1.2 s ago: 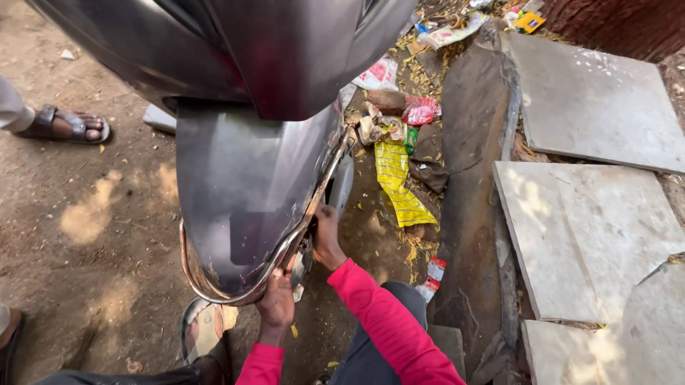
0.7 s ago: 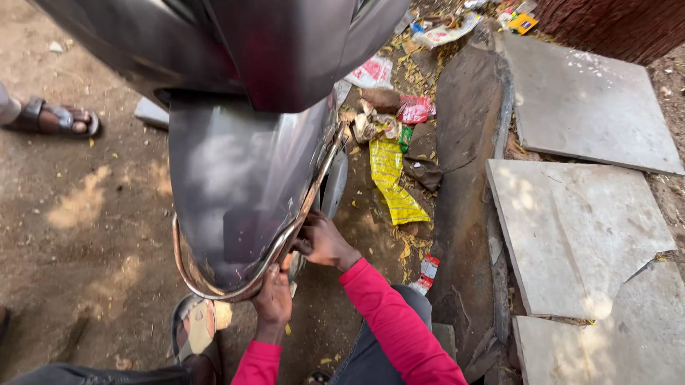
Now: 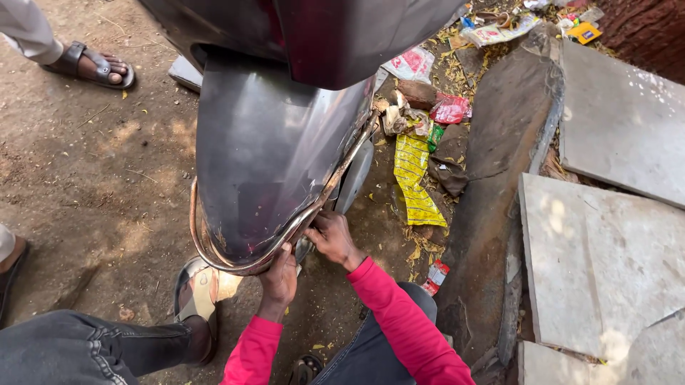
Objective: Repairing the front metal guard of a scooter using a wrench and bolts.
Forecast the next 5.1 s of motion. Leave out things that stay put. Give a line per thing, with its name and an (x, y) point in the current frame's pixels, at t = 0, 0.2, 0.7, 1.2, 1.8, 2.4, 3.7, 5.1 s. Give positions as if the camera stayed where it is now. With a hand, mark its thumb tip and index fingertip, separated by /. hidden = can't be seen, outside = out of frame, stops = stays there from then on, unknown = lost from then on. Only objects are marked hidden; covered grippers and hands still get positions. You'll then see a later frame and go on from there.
left hand: (287, 246)/(278, 232) (288, 246)/(280, 232) (287, 245)/(279, 229) (290, 246)/(280, 227) (289, 244)/(286, 230) (292, 245)/(288, 227) (292, 252)/(288, 233) (245, 267)/(260, 253)
right hand: (303, 230)/(304, 224) (303, 227)/(307, 229) (298, 227)/(304, 232) (303, 225)/(310, 225) (353, 189)/(349, 207) (343, 180)/(348, 198) (351, 180)/(349, 189) (343, 176)/(349, 197)

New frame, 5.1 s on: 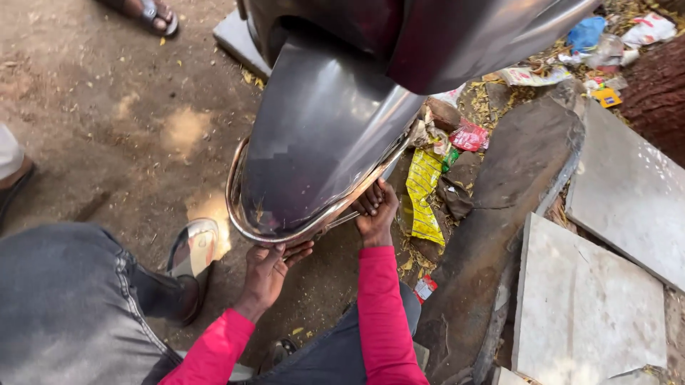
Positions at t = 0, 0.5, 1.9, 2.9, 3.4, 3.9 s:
chrome tubular fender guard: (317, 222) (316, 222) (308, 215) (312, 204) (320, 205) (315, 215)
left hand: (280, 244)/(293, 235) (259, 239)/(265, 227) (214, 221)/(234, 211) (235, 159)/(246, 157) (236, 164)/(246, 162) (239, 165)/(253, 159)
right hand: (383, 178)/(384, 199) (367, 179)/(368, 197) (359, 173)/(355, 182) (341, 194)/(332, 203) (348, 198)/(335, 213) (337, 208)/(325, 216)

